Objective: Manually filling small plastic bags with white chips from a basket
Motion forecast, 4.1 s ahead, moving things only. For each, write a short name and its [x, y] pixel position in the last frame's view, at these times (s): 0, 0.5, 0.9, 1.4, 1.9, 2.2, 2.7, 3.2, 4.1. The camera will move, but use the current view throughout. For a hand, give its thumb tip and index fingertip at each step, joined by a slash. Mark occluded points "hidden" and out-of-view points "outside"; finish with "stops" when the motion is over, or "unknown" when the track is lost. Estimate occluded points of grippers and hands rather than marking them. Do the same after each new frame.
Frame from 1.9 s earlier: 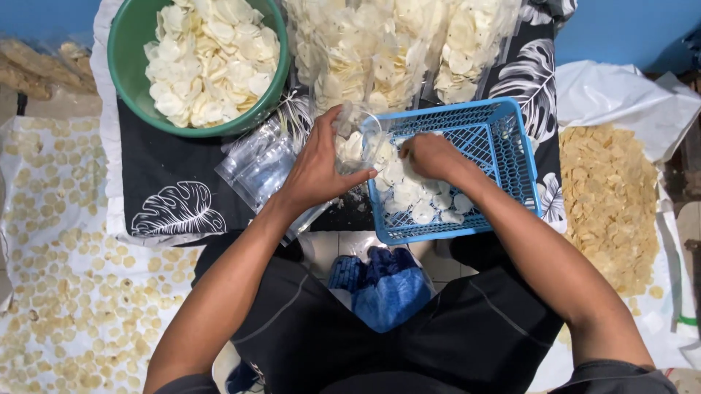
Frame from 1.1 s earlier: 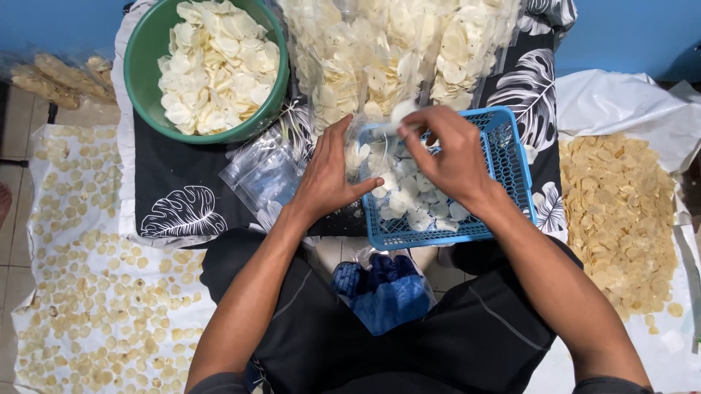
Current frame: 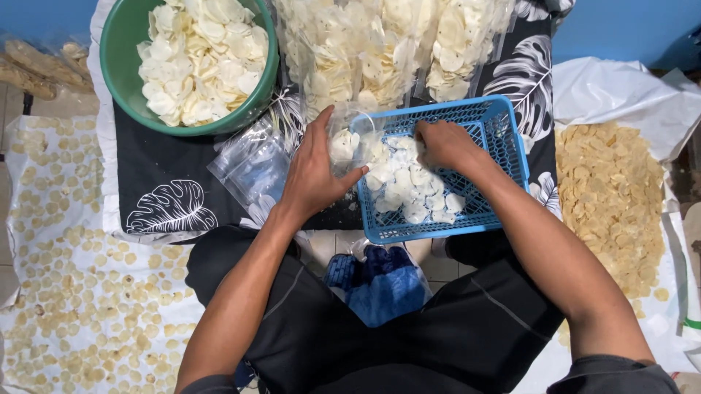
pinch of white chips: hidden [405, 135] [402, 114] [386, 149] [362, 148] [349, 145] hidden hidden hidden
left hand: [366, 171]/[332, 107] [367, 175]/[334, 108] [371, 181]/[332, 109] [373, 183]/[338, 110] [376, 182]/[344, 112] [378, 184]/[343, 110] [365, 172]/[328, 110] stops
right hand: [423, 156]/[420, 138] [410, 134]/[409, 125] [406, 110]/[407, 92] [387, 134]/[375, 124] [371, 136]/[369, 131] [377, 140]/[364, 139] [430, 145]/[427, 132] [386, 176]/[389, 167] [380, 171]/[387, 168]

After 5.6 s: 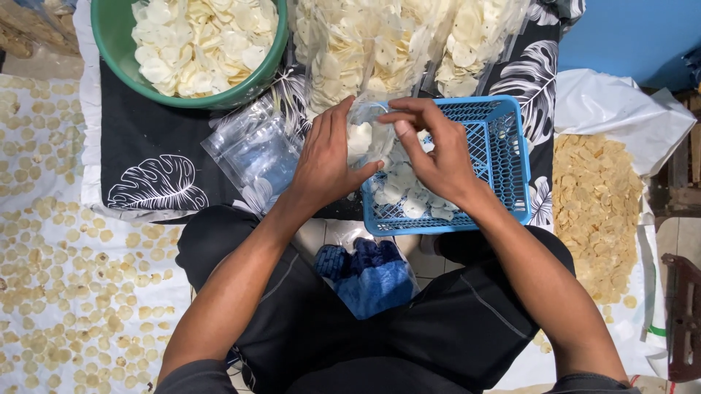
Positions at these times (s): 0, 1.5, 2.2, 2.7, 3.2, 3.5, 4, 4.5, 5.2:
pinch of white chips: hidden [405, 120] [417, 118] [417, 124] [398, 119] [391, 123] [368, 135] hidden hidden
right hand: [401, 119]/[393, 102] [401, 130]/[406, 131] [423, 114]/[419, 112] [426, 119]/[424, 108] [405, 115]/[409, 102] [394, 113]/[387, 101] [397, 101]/[396, 92] [401, 105]/[396, 102] [409, 186]/[401, 153]

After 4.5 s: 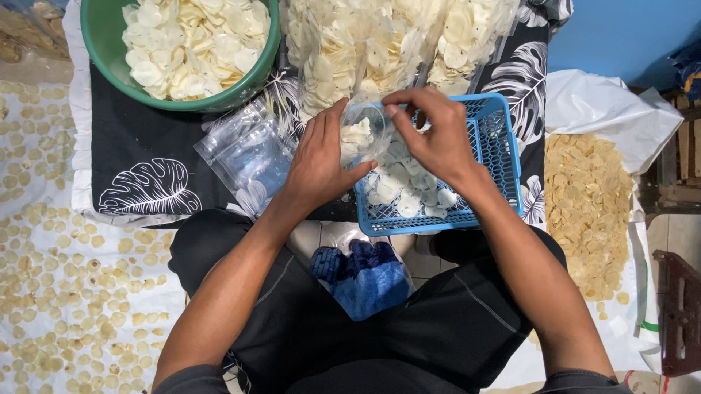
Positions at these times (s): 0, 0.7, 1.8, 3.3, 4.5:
pinch of white chips: hidden hidden [412, 147] hidden [383, 129]
right hand: [394, 105]/[389, 102] [403, 186]/[394, 154] [419, 154]/[422, 143] [379, 157]/[385, 149] [388, 112]/[385, 100]

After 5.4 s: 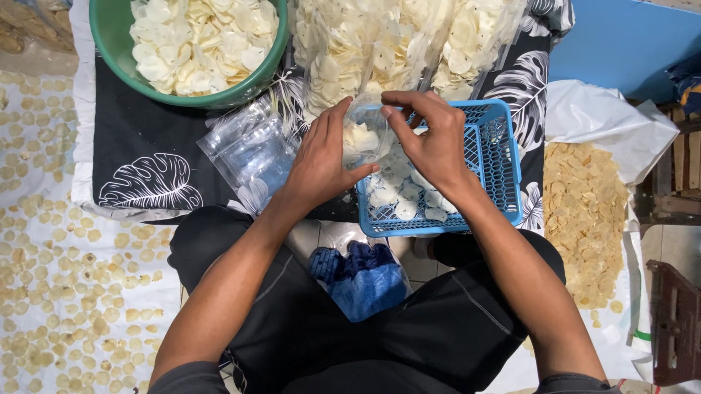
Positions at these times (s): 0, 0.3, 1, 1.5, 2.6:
right hand: [390, 106]/[384, 96] [430, 109]/[431, 102] [420, 165]/[415, 155] [417, 164]/[419, 153] [412, 151]/[410, 144]

